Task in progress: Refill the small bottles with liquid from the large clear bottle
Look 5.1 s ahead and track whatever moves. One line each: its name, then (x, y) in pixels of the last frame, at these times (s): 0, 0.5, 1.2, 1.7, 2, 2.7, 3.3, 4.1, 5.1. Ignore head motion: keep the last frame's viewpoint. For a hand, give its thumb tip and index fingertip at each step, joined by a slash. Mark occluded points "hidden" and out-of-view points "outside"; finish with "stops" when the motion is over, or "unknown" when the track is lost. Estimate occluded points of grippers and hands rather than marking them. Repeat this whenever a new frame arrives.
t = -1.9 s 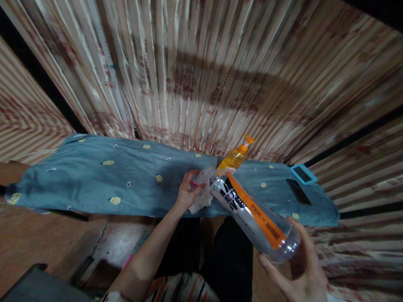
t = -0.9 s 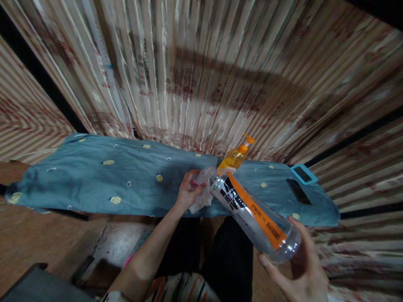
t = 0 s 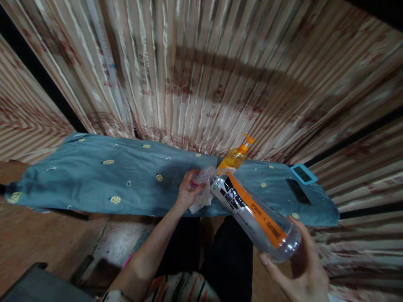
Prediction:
right hand: (260, 247)/(289, 218) (261, 247)/(289, 217) (261, 245)/(289, 217) (260, 247)/(290, 216) (262, 247)/(290, 216) (261, 247)/(291, 216) (262, 247)/(290, 215) (262, 246)/(291, 213) (263, 243)/(296, 211)

